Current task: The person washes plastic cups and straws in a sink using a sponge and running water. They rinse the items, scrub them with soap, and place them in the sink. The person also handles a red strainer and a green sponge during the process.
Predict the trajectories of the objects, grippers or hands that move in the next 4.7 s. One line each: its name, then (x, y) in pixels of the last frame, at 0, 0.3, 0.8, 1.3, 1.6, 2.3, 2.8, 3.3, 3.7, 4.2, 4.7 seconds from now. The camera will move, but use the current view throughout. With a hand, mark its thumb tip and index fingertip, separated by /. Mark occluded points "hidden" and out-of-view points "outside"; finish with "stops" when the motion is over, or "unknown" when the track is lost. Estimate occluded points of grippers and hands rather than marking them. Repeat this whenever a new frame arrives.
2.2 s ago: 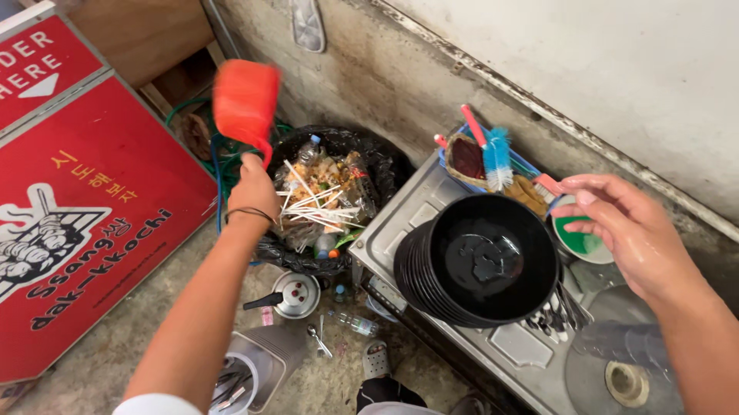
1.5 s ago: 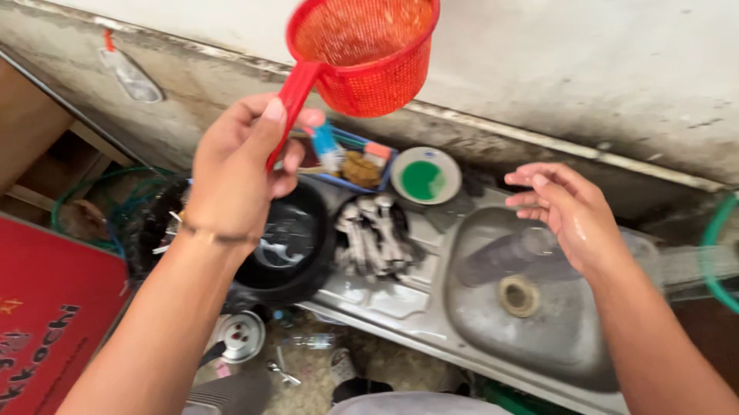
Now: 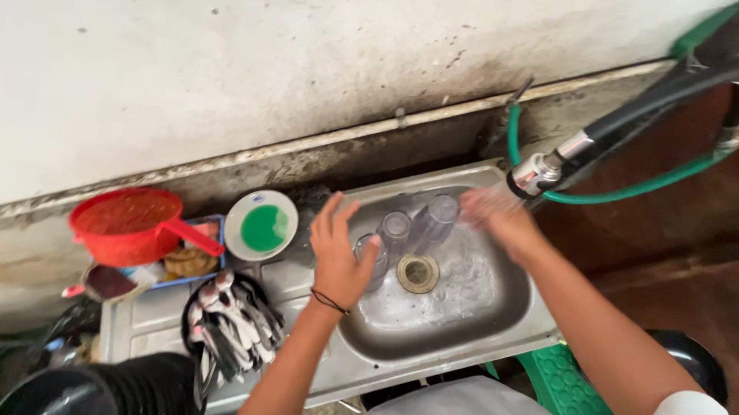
green and grey sponge: (300, 246) (300, 246) (300, 246) (300, 246) (300, 246) (300, 246) (300, 246) (300, 246) (300, 246) (296, 248) (254, 211)
stack of clear plastic cups: (369, 258) (369, 258) (369, 258) (369, 258) (369, 258) (363, 247) (398, 222) stops
stack of clear plastic cups: (395, 233) (395, 233) (395, 233) (395, 233) (395, 233) (395, 233) (438, 216) (430, 218) stops
tall stack of clear plastic cups: (434, 221) (434, 221) (434, 221) (434, 221) (434, 221) (419, 229) (469, 213) (470, 217) stops
left hand: (372, 239)/(351, 204) (387, 264)/(349, 230) (490, 222)/(482, 200) (445, 191)/(445, 188) (313, 237)/(313, 234) (381, 271)/(355, 237) (401, 249)/(385, 217) (374, 256)/(361, 244) (342, 288)/(343, 282) (403, 265)/(387, 245) (388, 208)/(377, 190)
right hand: (475, 200)/(471, 192) (467, 212)/(469, 188) (483, 103)/(497, 80) (495, 118)/(513, 98) (442, 223)/(438, 196) (431, 230)/(427, 203) (477, 228)/(463, 201) (445, 223)/(439, 192) (303, 250)/(286, 240) (317, 264)/(297, 228) (275, 222)/(255, 201)

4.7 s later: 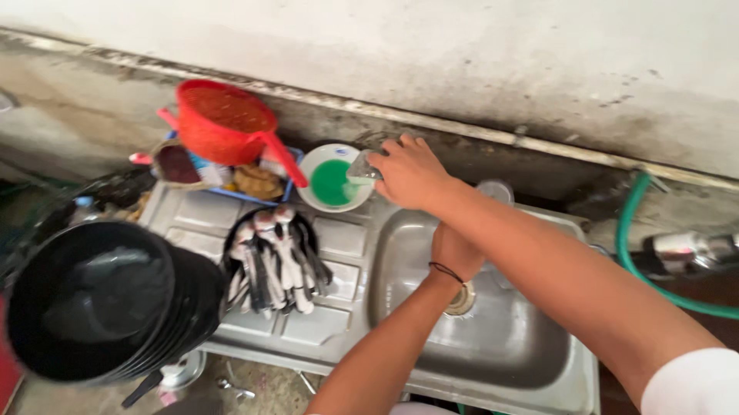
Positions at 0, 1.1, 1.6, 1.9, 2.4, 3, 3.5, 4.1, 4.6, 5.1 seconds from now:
green and grey sponge: (364, 168) (438, 241) (436, 277) (437, 258) (438, 252) (464, 296) (482, 300) (499, 284) (496, 277) (497, 291)
clear plastic cup: (490, 203) (414, 259) (419, 265) (446, 280) (449, 276) (425, 258) (455, 269) (421, 253) (463, 291) (469, 315)
left hand: (496, 226)/(489, 204) (390, 248)/(410, 251) (434, 254)/(413, 245) (460, 256)/(413, 242) (468, 260)/(419, 244) (429, 234)/(412, 233) (460, 251)/(464, 238) (406, 219)/(402, 224) (453, 287)/(468, 277) (448, 293)/(450, 289)
right hand: (379, 188)/(369, 159) (452, 256)/(449, 238) (447, 289)/(439, 261) (449, 305)/(429, 281) (452, 305)/(433, 285) (468, 332)/(454, 276) (473, 322)/(464, 258) (482, 296)/(485, 264) (486, 281)/(484, 257) (501, 301)/(479, 284)

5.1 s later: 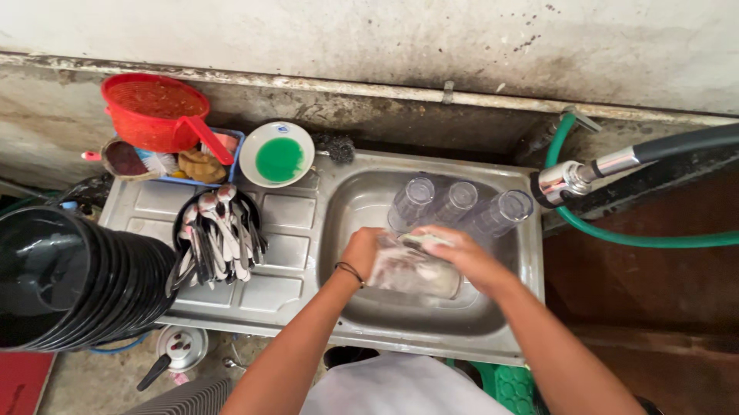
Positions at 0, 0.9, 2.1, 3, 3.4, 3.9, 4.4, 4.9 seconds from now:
green and grey sponge: (425, 240) (468, 259) (427, 264) (431, 273) (407, 263) (418, 264) (462, 277) (488, 280)
clear plastic cup: (413, 269) (427, 263) (396, 274) (391, 249) (381, 248) (378, 262) (447, 282) (468, 284)
left hand: (391, 249)/(395, 246) (405, 251)/(412, 238) (389, 265)/(401, 244) (393, 242)/(389, 224) (389, 230)/(396, 238) (371, 250)/(386, 249) (426, 269)/(424, 273) (422, 228)/(382, 201)
right hand: (427, 248)/(412, 236) (448, 263)/(455, 248) (416, 280)/(421, 253) (409, 284)/(411, 268) (394, 288)/(397, 270) (409, 277)/(413, 245) (458, 283)/(468, 267) (487, 288)/(497, 278)

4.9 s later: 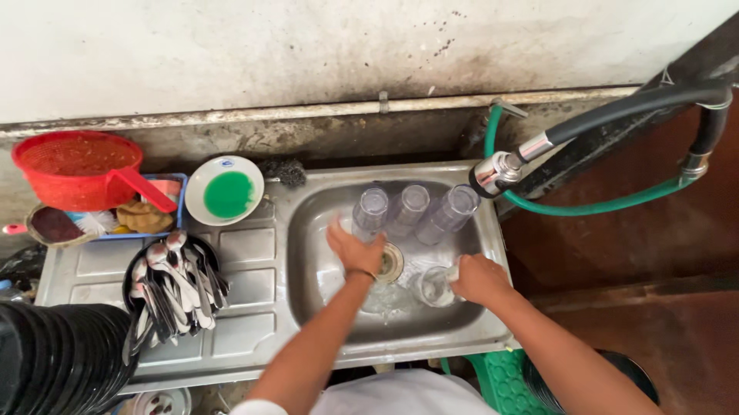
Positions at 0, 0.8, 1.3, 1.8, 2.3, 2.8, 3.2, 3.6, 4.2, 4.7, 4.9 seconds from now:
green and grey sponge: (455, 273) (392, 218) (332, 242) (321, 219) (335, 225) (355, 260) (376, 238) (370, 257) (357, 237) (342, 236) (343, 231)
clear plastic cup: (371, 211) (320, 217) (348, 249) (355, 240) (353, 242) (328, 235) (356, 231) (336, 241) (338, 266) (360, 270) (341, 264)
left hand: (384, 235)/(339, 217) (290, 192)/(292, 194) (326, 209)/(329, 211) (342, 210)/(345, 211) (364, 224)/(371, 225) (331, 211)/(348, 217) (338, 210)/(353, 211) (333, 217)/(330, 218) (343, 263)/(356, 251) (316, 235)/(328, 226) (330, 252)/(319, 216)
right hand: (455, 281)/(463, 270) (402, 236)/(405, 219) (339, 266)/(317, 253) (344, 261)/(331, 246) (368, 268)/(356, 248) (359, 297)/(333, 254) (359, 258)/(364, 230) (363, 276)/(348, 262) (357, 248)/(349, 230) (342, 248)/(328, 239) (360, 209)/(330, 235)

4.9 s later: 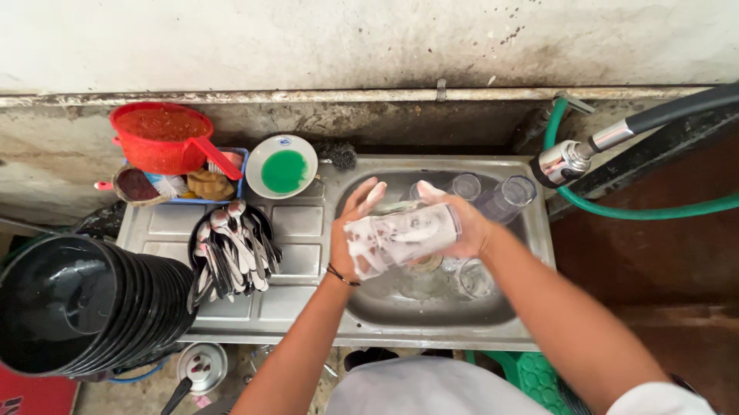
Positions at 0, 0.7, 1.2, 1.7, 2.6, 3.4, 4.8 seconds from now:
green and grey sponge: (402, 207) (394, 194) (428, 205) (450, 224) (523, 266) (509, 262) (374, 205)
clear plastic cup: (402, 236) (398, 217) (370, 205) (383, 230) (495, 266) (487, 270) (487, 270)
clear plastic cup: hidden hidden hidden hidden (419, 201) (417, 197) (396, 222)
left hand: (386, 227)/(379, 191) (360, 219)/(374, 196) (366, 214)/(371, 199) (366, 226)/(375, 219) (465, 268)/(461, 246) (434, 206)/(415, 181) (394, 202)/(391, 201)
right hand: (421, 188)/(388, 211) (393, 213)/(390, 183) (417, 219)/(433, 194) (439, 239)/(440, 215) (516, 271)/(516, 258) (500, 270)/(514, 250) (390, 238)/(384, 220)

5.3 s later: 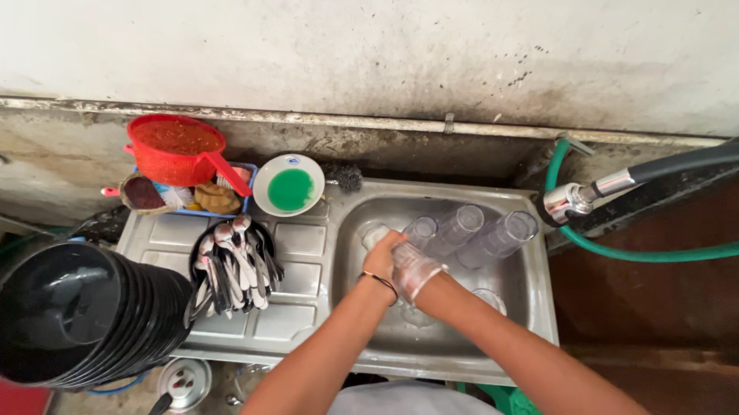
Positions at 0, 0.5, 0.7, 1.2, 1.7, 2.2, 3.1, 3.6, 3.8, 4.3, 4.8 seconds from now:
green and grey sponge: (379, 240) (417, 272) (418, 281) (428, 260) (433, 276) (435, 273) (403, 249) (414, 250) (394, 226) (409, 231) (438, 226)
clear plastic cup: (402, 258) (402, 243) (405, 236) (396, 235) (411, 236) (406, 245) (405, 267) (408, 283) (401, 256) (396, 253) (381, 255)
left hand: (403, 235)/(407, 240) (408, 228)/(407, 230) (411, 217)/(396, 217) (401, 219)/(398, 215) (403, 223)/(405, 207) (389, 232)/(407, 209) (398, 261)/(401, 251) (385, 244)/(386, 246) (393, 237)/(392, 220) (373, 247)/(398, 222) (350, 239)/(369, 230)
right hand: (412, 250)/(401, 246) (423, 252)/(409, 244) (415, 274)/(399, 262) (413, 262)/(410, 239) (425, 280)/(407, 234) (432, 265)/(408, 236) (404, 271)/(397, 259) (410, 249)/(396, 249) (435, 220)/(393, 216) (405, 241)/(412, 225) (428, 235)/(426, 223)

